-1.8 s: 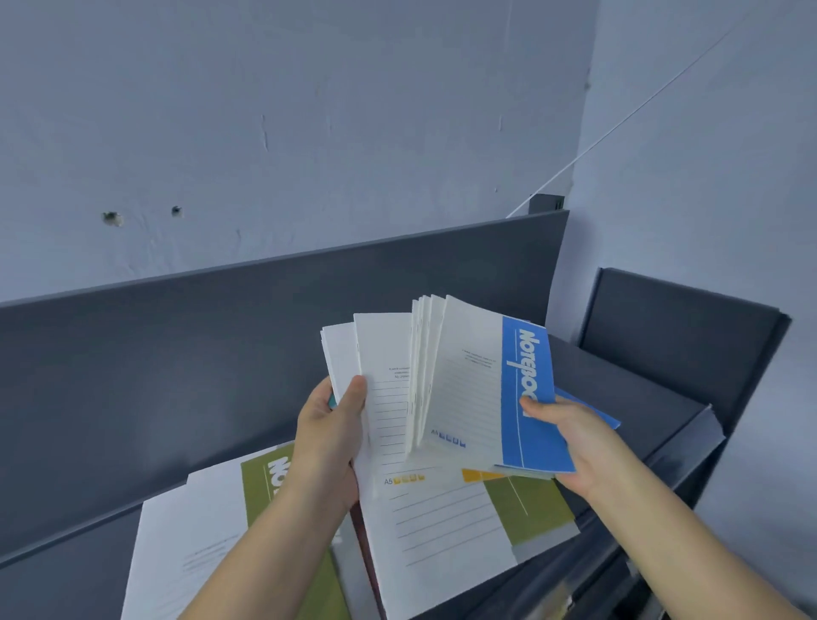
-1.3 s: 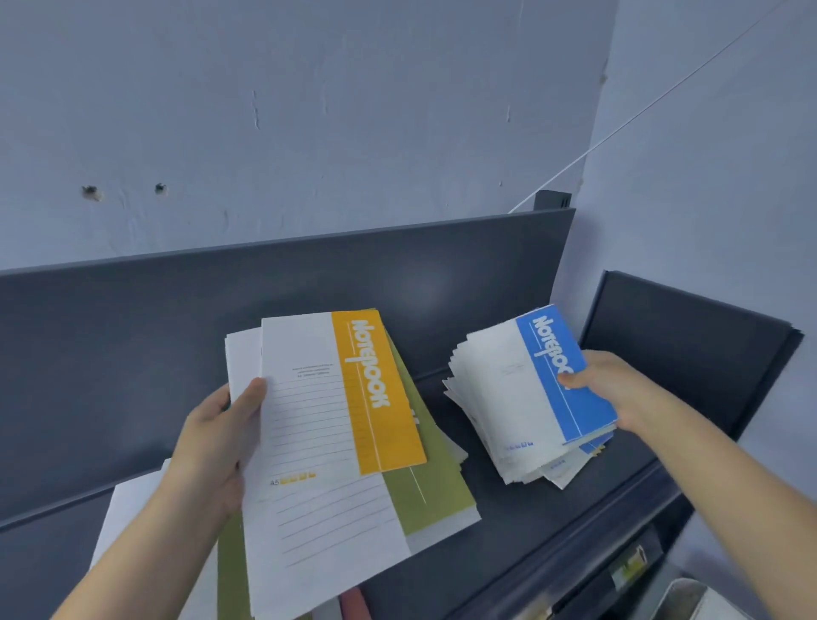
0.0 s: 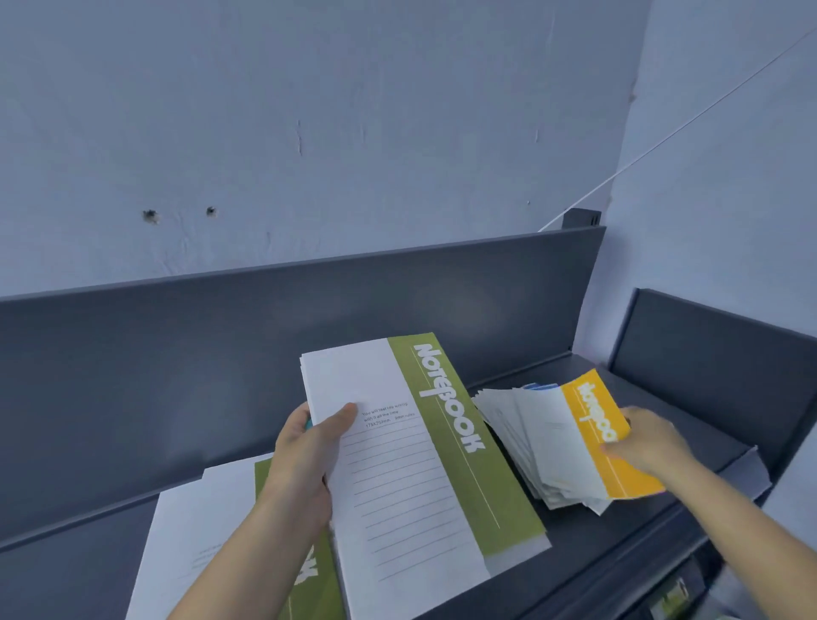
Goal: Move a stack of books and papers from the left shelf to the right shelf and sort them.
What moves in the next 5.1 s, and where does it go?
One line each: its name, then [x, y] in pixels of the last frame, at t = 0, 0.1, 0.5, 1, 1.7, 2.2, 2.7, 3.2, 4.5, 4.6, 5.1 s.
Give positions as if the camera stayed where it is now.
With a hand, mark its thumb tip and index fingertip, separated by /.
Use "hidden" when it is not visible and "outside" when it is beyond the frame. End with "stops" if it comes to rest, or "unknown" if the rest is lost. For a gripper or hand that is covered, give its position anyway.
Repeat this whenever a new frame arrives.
orange-striped notebook: [587, 437] [583, 444] [553, 443] stops
large green-striped notebooks: [415, 467] [414, 466] [366, 471] [302, 465] [276, 583] [271, 576] stops
small yellow and blue Gambit notebooks: hidden hidden hidden [132, 521] [68, 558] [297, 500] [426, 459] [412, 468] stops
left hand: [359, 407]/[350, 399] [355, 409]/[347, 399] [291, 407]/[295, 404] [108, 500]/[110, 486] outside [244, 472]/[253, 481] [304, 510]/[291, 491] [204, 575]/[188, 601] unknown
right hand: [599, 452]/[611, 430] [588, 449]/[611, 409] [402, 444]/[401, 420] [340, 442]/[329, 433] [316, 554]/[310, 539] [338, 510]/[310, 494] [468, 457]/[469, 470] [364, 417]/[361, 396] unknown

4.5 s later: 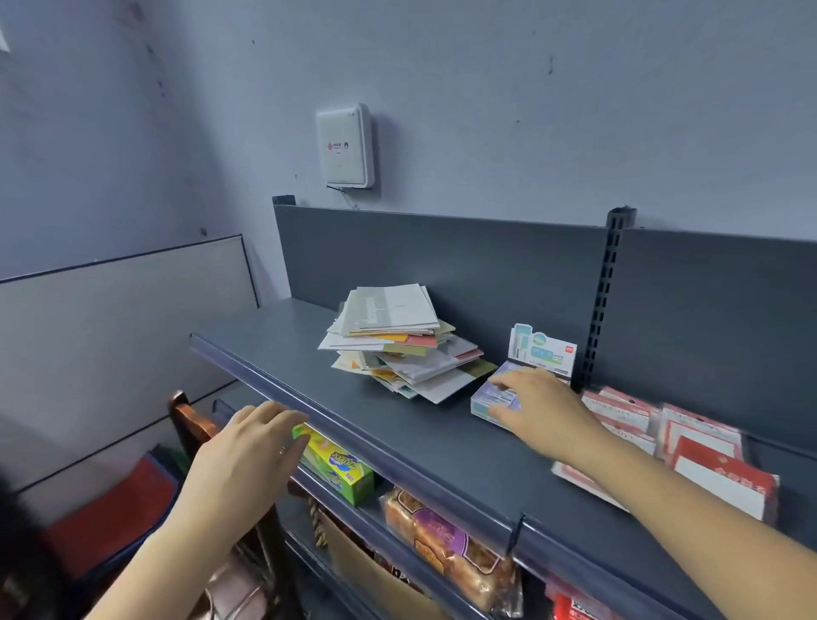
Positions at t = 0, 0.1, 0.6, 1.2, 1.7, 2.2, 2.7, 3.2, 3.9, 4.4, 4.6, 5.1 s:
bunch of grey-striped notebooks: [389, 309] [389, 309] [389, 309] [390, 308] [378, 312] [369, 291] [472, 321] [795, 468] outside outside outside outside
bunch of orange- and grey-striped notebooks: [389, 337] [389, 337] [389, 337] [389, 345] [372, 354] [361, 347] [462, 394] [754, 590] [816, 466] outside outside outside
large red- and green-striped notebooks: [383, 346] [383, 346] [383, 346] [387, 355] [368, 363] [348, 357] [449, 408] [732, 615] outside outside outside outside
left hand: [300, 460]/[305, 436] [307, 427]/[309, 408] [339, 328]/[328, 325] [346, 311]/[336, 333] [350, 316]/[346, 334] [335, 292]/[337, 293] [426, 315]/[439, 309] [673, 424]/[684, 413] outside/[795, 434] outside outside outside
right hand: [492, 399]/[486, 375] [470, 373]/[467, 353] [425, 312]/[440, 312] [409, 317]/[413, 320] [396, 320]/[400, 312] [395, 312]/[402, 289] [517, 351]/[521, 326] outside outside outside outside outside

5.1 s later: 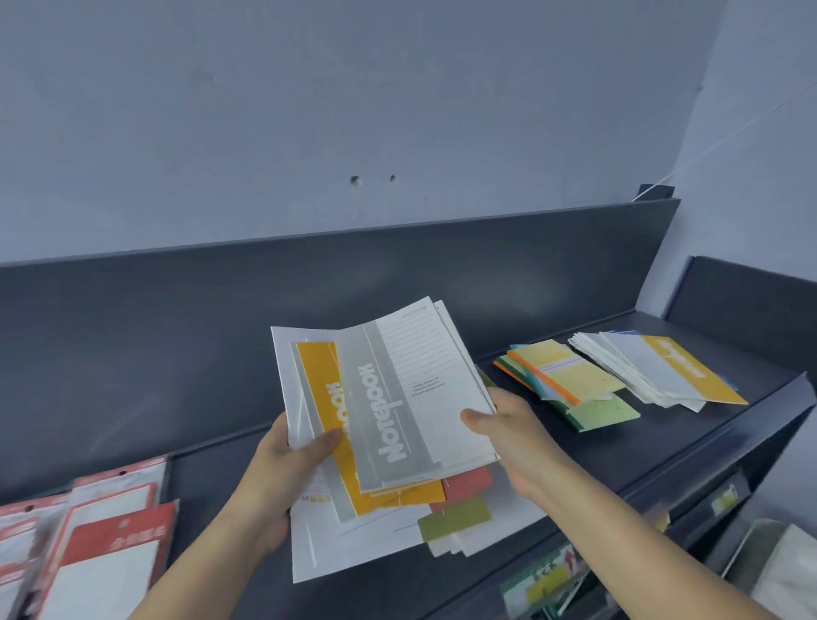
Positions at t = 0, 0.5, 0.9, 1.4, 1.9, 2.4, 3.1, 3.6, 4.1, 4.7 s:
bunch of grey-striped notebooks: [415, 396] [566, 336] [665, 336] [659, 358] [675, 369] stops
bunch of orange- and grey-striped notebooks: [334, 422] [507, 382] [541, 357] [568, 340] [577, 342] [606, 331] [628, 305] [579, 328] [621, 296] [670, 351]
large red- and green-striped notebooks: [383, 524] [519, 468] [551, 438] [574, 414] [588, 415] [584, 418] [570, 397] [572, 405] [549, 335] [548, 349]
left hand: [342, 429]/[334, 403] [456, 394]/[443, 376] [490, 369]/[479, 354] [519, 352]/[507, 338] [539, 350]/[520, 336] [546, 348]/[534, 333] [536, 336]/[519, 326] [557, 333]/[534, 322] [492, 307]/[501, 308] [487, 319]/[492, 319]
right hand: [462, 411]/[450, 389] [596, 357]/[582, 341] [703, 355]/[691, 342] [698, 359]/[693, 348] [604, 340]/[601, 357] [628, 353]/[624, 346] [657, 328]/[648, 317] [601, 347]/[595, 336] [651, 317]/[641, 302] [693, 366]/[697, 361]

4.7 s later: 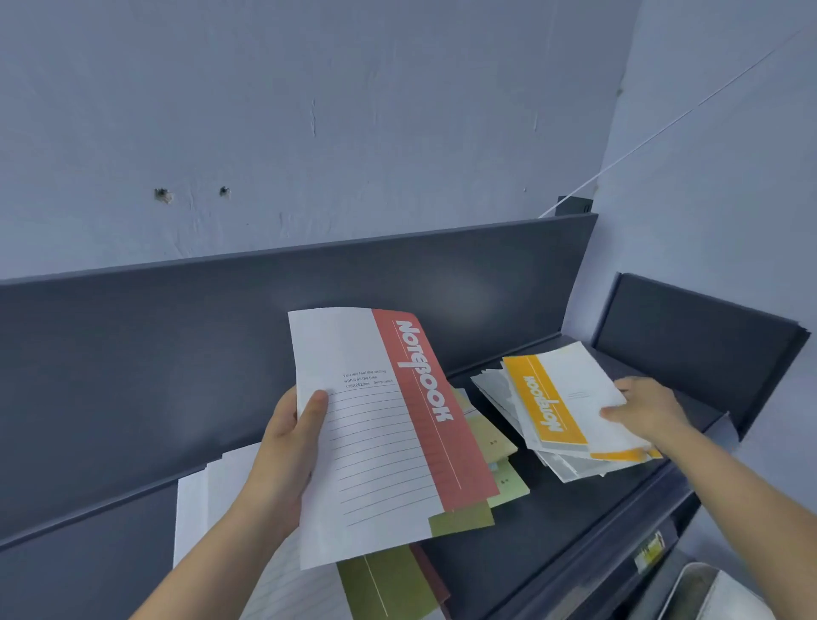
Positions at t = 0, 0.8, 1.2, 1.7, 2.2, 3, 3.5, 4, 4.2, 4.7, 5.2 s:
bunch of orange- and grey-striped notebooks: [574, 400] [555, 437] stops
large red- and green-striped notebooks: [383, 432] [303, 513] [297, 572] [282, 590] stops
left hand: [322, 383]/[336, 379] [205, 488]/[201, 522] [194, 556]/[170, 601] outside unknown
right hand: [601, 417]/[605, 411] [353, 494]/[348, 458] [341, 543]/[334, 515] outside/[138, 574] unknown

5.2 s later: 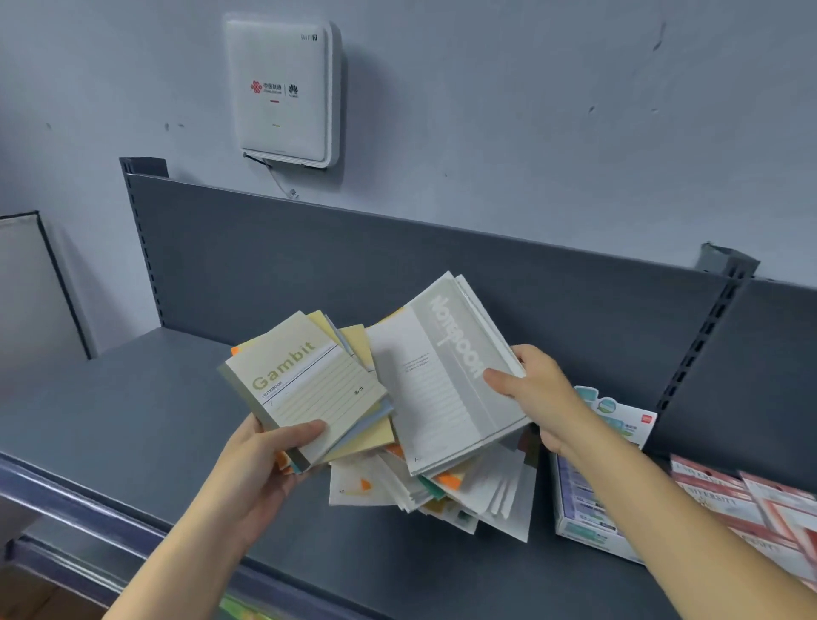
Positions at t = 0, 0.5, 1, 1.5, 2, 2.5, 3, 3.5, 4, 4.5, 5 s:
bunch of small Gambit notebooks with beige cover: [306, 386] [392, 394] [730, 538] outside outside outside outside outside outside hidden hidden
bunch of grey-striped notebooks: [447, 373] [595, 406] outside outside outside hidden outside outside outside hidden hidden
left hand: [324, 426]/[314, 392] [417, 441]/[409, 400] outside outside outside outside outside outside outside outside outside
right hand: [482, 371]/[488, 356] [659, 420]/[655, 400] outside unknown

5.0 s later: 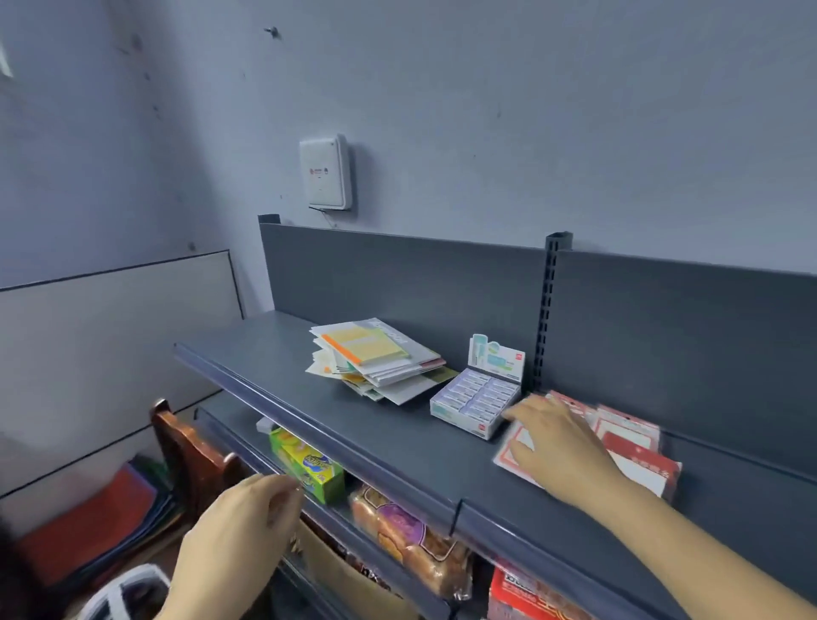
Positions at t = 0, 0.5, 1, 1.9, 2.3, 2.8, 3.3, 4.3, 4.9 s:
small yellow and green Gambit notebooks: [363, 344] [363, 344] [357, 336] [353, 336] [355, 341] [352, 322] [345, 337] [331, 346] [326, 344]
large grey- and red-striped notebooks: [402, 354] [402, 354] [402, 354] [402, 354] [402, 354] [402, 354] [407, 365] [382, 378] [380, 376]
left hand: [310, 485]/[318, 479] [262, 444]/[265, 427] [328, 369]/[330, 362] [334, 344]/[340, 347] [333, 339]/[338, 336] [346, 315]/[349, 340] [340, 323]/[338, 344] [325, 339]/[324, 344] [321, 338]/[319, 342]
right hand: [511, 425]/[497, 404] [355, 367]/[364, 332] [366, 363]/[363, 338] [362, 358]/[367, 345] [355, 351]/[367, 344] [366, 317]/[366, 321] [414, 354]/[442, 346] [391, 352]/[411, 353] [377, 349]/[384, 360]

